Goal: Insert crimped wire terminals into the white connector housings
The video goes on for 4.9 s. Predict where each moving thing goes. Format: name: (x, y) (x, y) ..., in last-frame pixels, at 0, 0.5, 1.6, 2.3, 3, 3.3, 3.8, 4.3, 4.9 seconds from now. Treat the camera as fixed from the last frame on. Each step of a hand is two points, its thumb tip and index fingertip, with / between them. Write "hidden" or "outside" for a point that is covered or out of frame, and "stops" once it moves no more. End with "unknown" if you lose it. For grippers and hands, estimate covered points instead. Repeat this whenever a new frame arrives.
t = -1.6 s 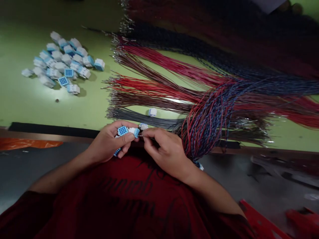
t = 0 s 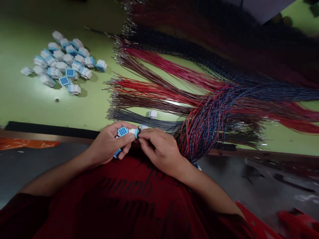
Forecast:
white and blue connector housing: (134, 133) (133, 133) (130, 125) (133, 127) (138, 130) (141, 128) (142, 124) (136, 121) (135, 119)
white and blue connector housing: (123, 132) (122, 132) (118, 124) (121, 126) (126, 128) (129, 126) (131, 122) (123, 120) (123, 118)
white and blue connector housing: (117, 153) (116, 154) (111, 147) (115, 147) (121, 150) (123, 149) (126, 144) (118, 143) (118, 139)
dark brown crimped wire: hidden (147, 133) (145, 124) (142, 131) (143, 133) (146, 132) (148, 126) hidden hidden
dark brown crimped wire: hidden hidden hidden hidden hidden hidden hidden (168, 105) (147, 115)
left hand: (139, 134)/(133, 131) (137, 134)/(133, 132) (132, 125)/(132, 122) (135, 127)/(132, 124) (143, 129)/(138, 128) (146, 128)/(140, 127) (146, 122)/(141, 122) (140, 118)/(136, 120) (138, 114)/(135, 117)
right hand: (142, 138)/(137, 140) (150, 133)/(144, 133) (148, 125)/(145, 128) (145, 131)/(142, 135) (145, 135)/(142, 139) (149, 133)/(147, 138) (151, 127)/(148, 132) (172, 109)/(166, 111) (153, 116)/(150, 119)

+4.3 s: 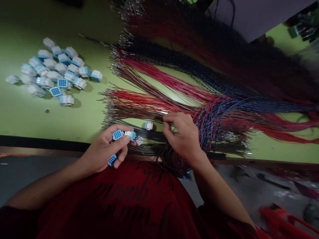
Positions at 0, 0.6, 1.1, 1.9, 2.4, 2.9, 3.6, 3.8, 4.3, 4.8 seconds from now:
white and blue connector housing: (131, 135) (130, 133) (130, 135) (132, 138) (133, 121) (140, 120) (136, 114) stops
white and blue connector housing: (118, 135) (117, 132) (117, 134) (120, 138) (120, 119) (126, 116) (123, 112) stops
white and blue connector housing: (112, 160) (112, 156) (111, 158) (117, 162) (113, 145) (118, 137) (115, 132) (116, 132) (117, 133) (119, 132)
dark brown crimped wire: (163, 118) (142, 129) (139, 137) (139, 141) hidden hidden hidden hidden hidden hidden
red crimped wire: hidden hidden hidden hidden (167, 104) (149, 158) (148, 112) (146, 116) stops
left hand: (135, 134)/(131, 133) (133, 131)/(131, 130) (132, 134)/(129, 130) (134, 139)/(134, 134) (137, 120)/(134, 119) (145, 116)/(140, 116) (138, 109)/(137, 111) (139, 110)/(136, 112) (139, 113)/(136, 112) (140, 113)/(136, 112)
right hand: (166, 122)/(161, 123) (148, 130)/(145, 133) (143, 137)/(139, 144) (141, 140)/(140, 146) (166, 105)/(162, 110) (149, 125)/(145, 128) (153, 113)/(149, 117) (151, 115)/(149, 120) (150, 115)/(148, 120) (149, 117)/(147, 122)

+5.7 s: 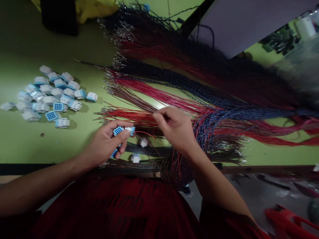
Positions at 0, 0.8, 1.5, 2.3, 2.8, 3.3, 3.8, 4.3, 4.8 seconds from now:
reddish-brown crimped wire: (154, 114) (142, 124) (140, 135) (136, 134) (136, 134) hidden hidden hidden hidden
pink-red crimped wire: hidden hidden hidden hidden hidden (159, 97) (139, 127) (139, 125) (137, 130)
right hand: (152, 118)/(151, 122) (141, 125)/(140, 129) (144, 135)/(142, 140) (139, 135)/(137, 141) (137, 134)/(137, 140) (159, 100)/(157, 104) (148, 119)/(145, 121) (143, 124)/(140, 129) (141, 131)/(138, 138)

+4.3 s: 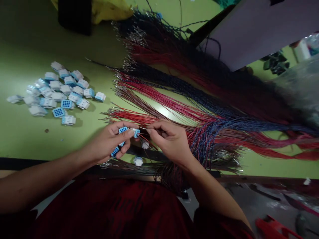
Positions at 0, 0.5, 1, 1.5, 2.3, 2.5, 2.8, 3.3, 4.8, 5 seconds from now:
pink-red crimped wire: (146, 129) (144, 134) (141, 135) (141, 134) hidden hidden hidden hidden hidden hidden
blue and black twisted wire pair: hidden hidden hidden hidden (279, 67) (181, 118) (152, 128) (147, 131) stops
left hand: (137, 131)/(137, 128) (139, 132)/(139, 127) (138, 136)/(139, 131) (140, 134)/(138, 129) (140, 130)/(139, 125) (141, 135)/(138, 131) (142, 135)/(139, 134) (140, 129)/(136, 134) (140, 129)/(136, 131) (143, 131)/(135, 133)
right hand: (150, 128)/(147, 133) (147, 135)/(145, 142) (142, 135)/(143, 141) (143, 131)/(144, 137) (262, 82)/(274, 85) (185, 117)/(186, 110) (151, 129)/(150, 129) (149, 131)/(147, 133) stops

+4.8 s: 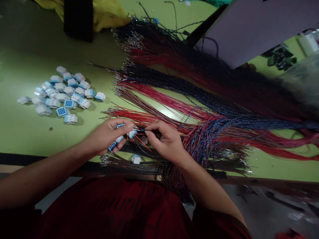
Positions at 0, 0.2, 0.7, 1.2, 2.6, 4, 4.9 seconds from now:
white and blue connector housing: (132, 133) (134, 135) (135, 133) (135, 132) (137, 133) (137, 129) (137, 133)
white and blue connector housing: (121, 126) (122, 127) (122, 135) (124, 128) (126, 130) (126, 126) (126, 130)
white and blue connector housing: (112, 146) (113, 147) (114, 148) (116, 149) (117, 149) (116, 145) (118, 148)
left hand: (138, 125)/(134, 129) (140, 127)/(134, 130) (134, 133)/(136, 134) (139, 132)/(138, 128) (141, 135)/(140, 128) (139, 129)/(138, 123) (142, 134)/(141, 129)
right hand: (147, 130)/(145, 133) (148, 129)/(144, 132) (139, 133)/(141, 138) (148, 129)/(147, 132) (144, 133)/(143, 135) (149, 130)/(147, 135) (144, 133)/(141, 137)

